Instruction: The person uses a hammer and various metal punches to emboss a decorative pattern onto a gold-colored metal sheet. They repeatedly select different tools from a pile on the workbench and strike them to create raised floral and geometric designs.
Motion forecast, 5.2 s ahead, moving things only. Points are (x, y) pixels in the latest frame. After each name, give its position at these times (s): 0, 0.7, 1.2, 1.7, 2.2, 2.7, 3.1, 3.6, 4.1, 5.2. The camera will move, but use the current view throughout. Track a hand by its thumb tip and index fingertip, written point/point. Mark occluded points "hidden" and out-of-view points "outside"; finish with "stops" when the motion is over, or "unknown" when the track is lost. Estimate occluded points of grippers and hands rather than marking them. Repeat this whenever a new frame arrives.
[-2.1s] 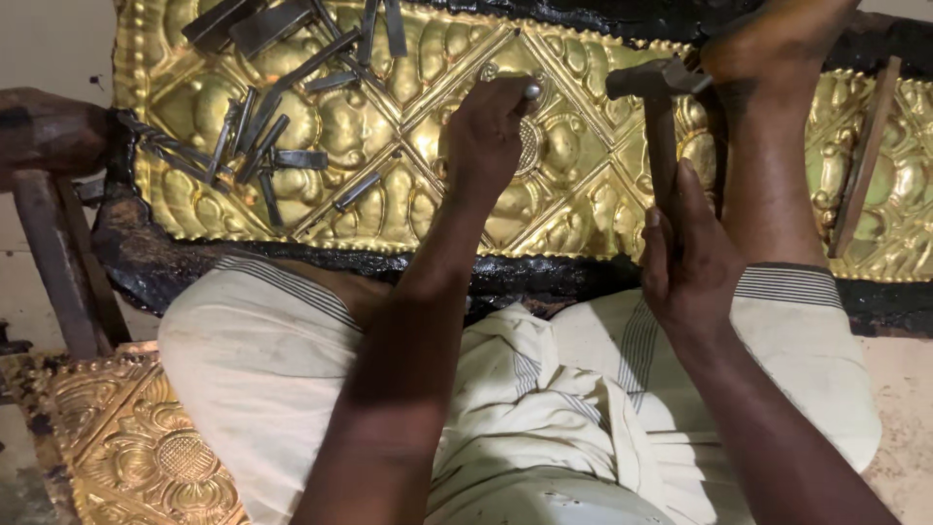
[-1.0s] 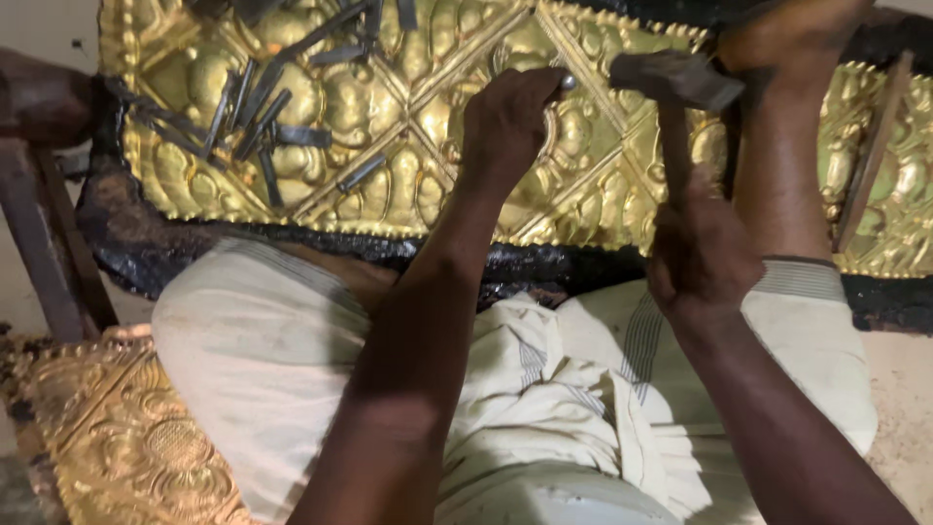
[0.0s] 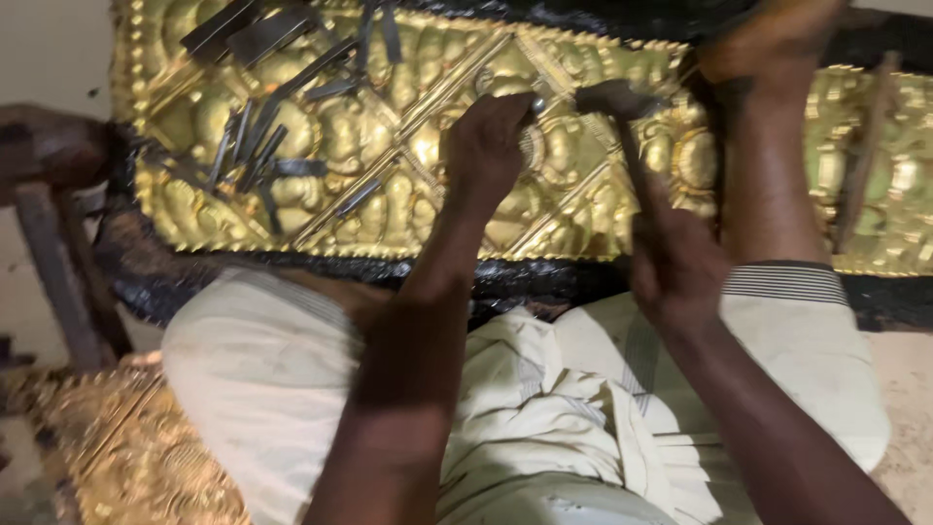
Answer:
small cross-peen hammer: (636, 163) (582, 303) (586, 301) (585, 296) (587, 296) (594, 293) (599, 287) (597, 288) (601, 288) (588, 298)
thin steel punch: (535, 106) outside (356, 7) (324, 22) (357, 66) (394, 130) stops
thick dark steel punch: (219, 26) (219, 26) (219, 26) (219, 26) (219, 26) (219, 26) (219, 26) (219, 26) (219, 26) outside
left hand: (522, 100)/(534, 90) (384, 0)/(382, 2) (388, 20)/outside (364, 65)/(355, 51) (353, 74)/(350, 53) outside outside (285, 191)/(231, 165) (260, 122)/(239, 112) (146, 4)/outside
right hand: (628, 227)/(648, 166) (584, 334)/(594, 290) (601, 315)/(592, 279) (594, 307)/(585, 271) (596, 305)/(588, 270) (601, 301)/(593, 267) (606, 297)/(599, 265) (603, 295)/(596, 261) (604, 297)/(599, 259) (591, 309)/(587, 269)

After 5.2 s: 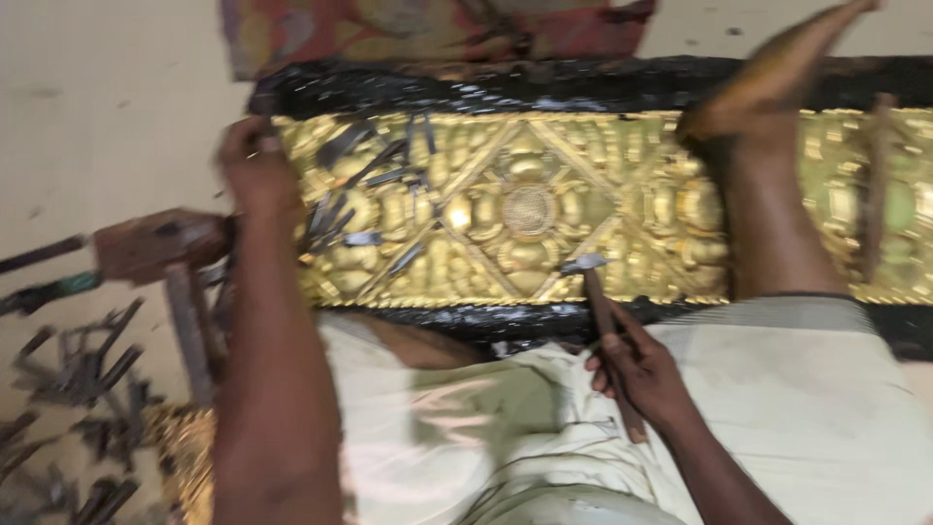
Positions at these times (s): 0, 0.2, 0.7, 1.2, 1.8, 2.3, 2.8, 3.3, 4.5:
ball-peen hammer: hidden hidden hidden hidden (684, 206) (630, 67) (727, 21) (633, 87) (605, 175)
thick dark steel punch: (262, 124) (255, 133) (284, 146) (441, 124) (518, 130) (511, 124) (509, 127) (514, 132) (519, 143)
left hand: (270, 132)/(269, 121) (274, 142)/(254, 120) (301, 136)/(281, 130) (451, 127)/(447, 110) (529, 137)/(523, 128) (527, 135)/(521, 106) (520, 144)/(513, 132) (525, 143)/(519, 128) (522, 153)/(527, 128)
right hand: (610, 338)/(608, 303) (644, 353)/(647, 323) (790, 106)/(808, 57) (771, 104)/(778, 72) (684, 235)/(681, 206) (623, 90)/(648, 64) (675, 71)/(696, 44) (620, 159)/(616, 129) (616, 224)/(625, 201)

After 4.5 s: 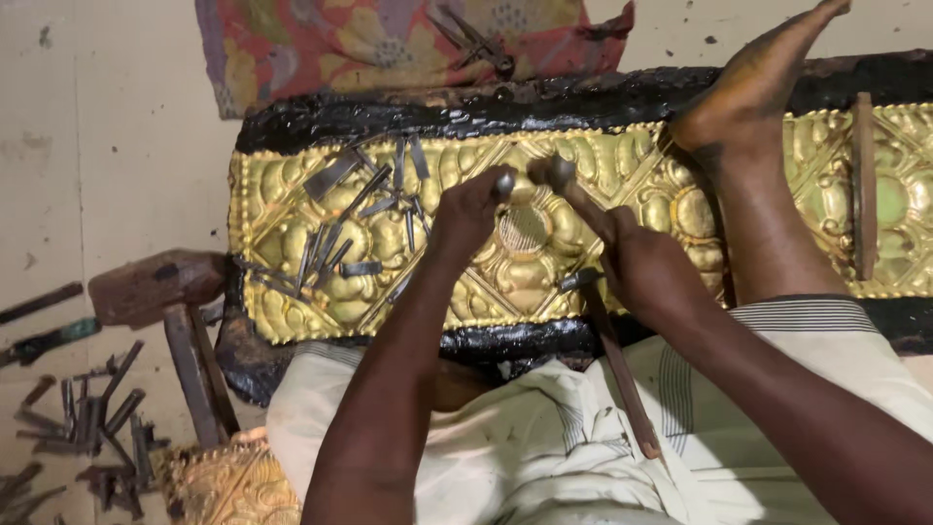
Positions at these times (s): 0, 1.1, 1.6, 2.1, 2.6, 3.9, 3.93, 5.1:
ball-peen hammer: (589, 211) (620, 225) (688, 167) (806, 65) (619, 162) (786, 228) (745, 230) (599, 240)
thick dark steel punch: (503, 187) (526, 218) (526, 159) (534, 154) (537, 158) (550, 185) (547, 189) (528, 204)
left hand: (506, 192)/(509, 169) (501, 217)/(529, 193) (533, 170)/(523, 152) (538, 171)/(532, 138) (537, 182)/(530, 151) (543, 168)/(540, 183) (541, 168)/(539, 181) (519, 191)/(522, 210)
right hand: (604, 258)/(611, 235) (628, 261)/(631, 243) (749, 137)/(764, 119) (718, 96)/(734, 65) (637, 219)/(637, 197) (669, 253)/(675, 247) (656, 256)/(663, 249) (614, 270)/(621, 252)

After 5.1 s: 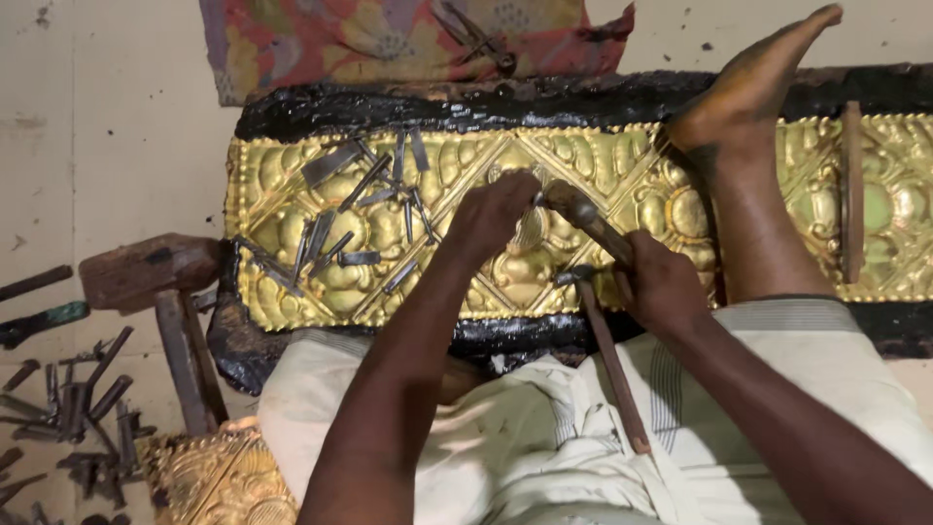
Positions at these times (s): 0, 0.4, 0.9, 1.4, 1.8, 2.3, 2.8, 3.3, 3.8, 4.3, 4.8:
ball-peen hammer: (605, 236) (620, 243) (592, 248) (821, 173) (680, 109) (727, 43) (570, 150) (647, 86) (593, 176) (580, 176) (643, 248)
thick dark steel punch: (536, 197) (535, 205) (534, 207) (535, 150) (520, 152) (517, 153) (512, 157) (515, 168) (511, 169) (511, 184) (527, 191)
left hand: (528, 183)/(530, 203) (527, 193)/(527, 175) (510, 207)/(531, 189) (541, 161)/(534, 140) (529, 168)/(519, 131) (520, 166)/(513, 151) (516, 172)/(512, 135) (519, 175)/(522, 153) (512, 174)/(515, 163) (517, 189)/(509, 166) (520, 196)/(522, 173)
right hand: (619, 266)/(626, 249) (627, 282)/(618, 261) (618, 274)/(623, 257) (738, 178)/(751, 150) (679, 152)/(669, 108) (661, 122)/(657, 86) (607, 162)/(607, 148) (625, 174)/(629, 152) (604, 203)/(601, 186) (604, 212)/(612, 184) (626, 246)/(621, 217)

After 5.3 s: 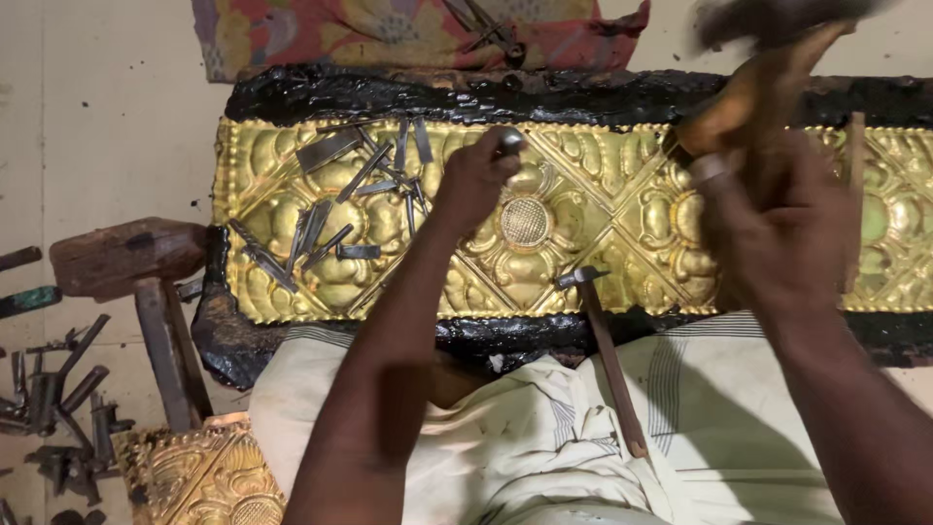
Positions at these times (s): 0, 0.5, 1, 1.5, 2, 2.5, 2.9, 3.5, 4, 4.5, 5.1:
ball-peen hammer: (765, 109) (683, 111) (766, 87) (640, 125) (794, 84) (708, 104) (607, 184) (762, 199) (617, 225) (655, 224) (614, 151)
thick dark steel punch: (509, 146) (507, 156) (521, 149) (521, 138) (537, 143) (539, 149) (537, 154) (539, 166) (544, 189) (502, 138) (518, 150)
left hand: (516, 155)/(520, 141) (520, 169)/(509, 150) (523, 156)/(514, 148) (527, 155)/(521, 129) (542, 157)/(530, 129) (539, 167)/(531, 143) (532, 174)/(533, 154) (522, 181)/(535, 161) (526, 184)/(544, 168) (503, 156)/(515, 145) (528, 167)/(515, 135)
right hand: (710, 162)/(733, 155) (682, 192)/(695, 152) (665, 178)/(683, 165) (653, 165)/(654, 151) (757, 142)/(740, 105) (714, 128)/(734, 116) (634, 222)/(640, 197) (654, 243)/(657, 229) (630, 260)/(639, 243) (634, 276)/(645, 255) (661, 198)/(660, 182)

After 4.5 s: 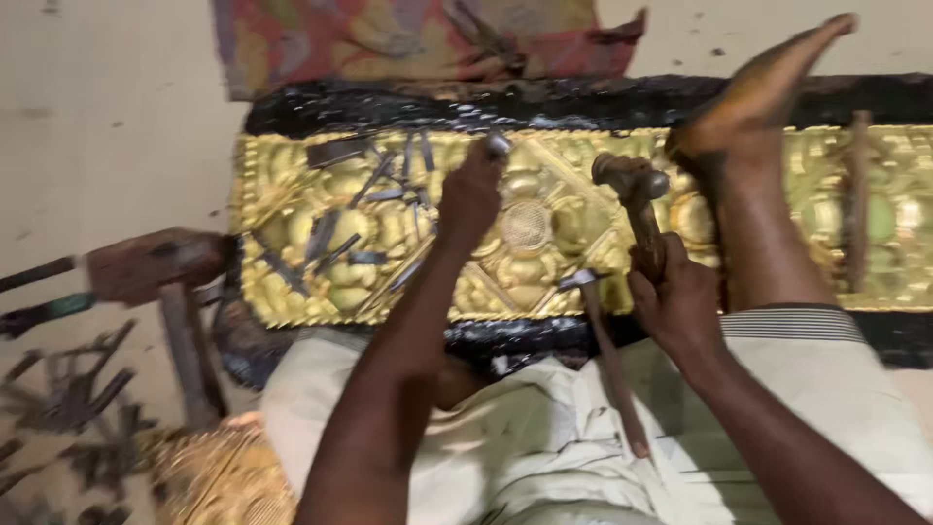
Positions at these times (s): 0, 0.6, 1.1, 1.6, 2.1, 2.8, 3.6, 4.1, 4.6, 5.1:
ball-peen hammer: (644, 226) (597, 157) (642, 162) (745, 247) (632, 207) (627, 144) (651, 170) (798, 210) (609, 210) (694, 133)
thick dark steel punch: (496, 149) (512, 160) (513, 175) (522, 184) (531, 204) (517, 154) (532, 164) (540, 167) (526, 171) (529, 152)
left hand: (497, 166)/(508, 155) (522, 176)/(509, 146) (511, 188)/(511, 161) (518, 195)/(528, 174) (520, 198)/(537, 174) (526, 169)/(516, 140) (525, 173)/(535, 159) (520, 176)/(535, 165) (519, 182)/(525, 168) (524, 175)/(521, 145)
right hand: (627, 278)/(637, 257) (645, 200)/(643, 185) (633, 223)/(642, 198) (652, 237)/(656, 224) (639, 247)/(645, 235) (678, 186)/(660, 140) (658, 231)/(664, 192) (710, 242)/(718, 247) (635, 248)/(638, 224) (673, 209)/(683, 173)

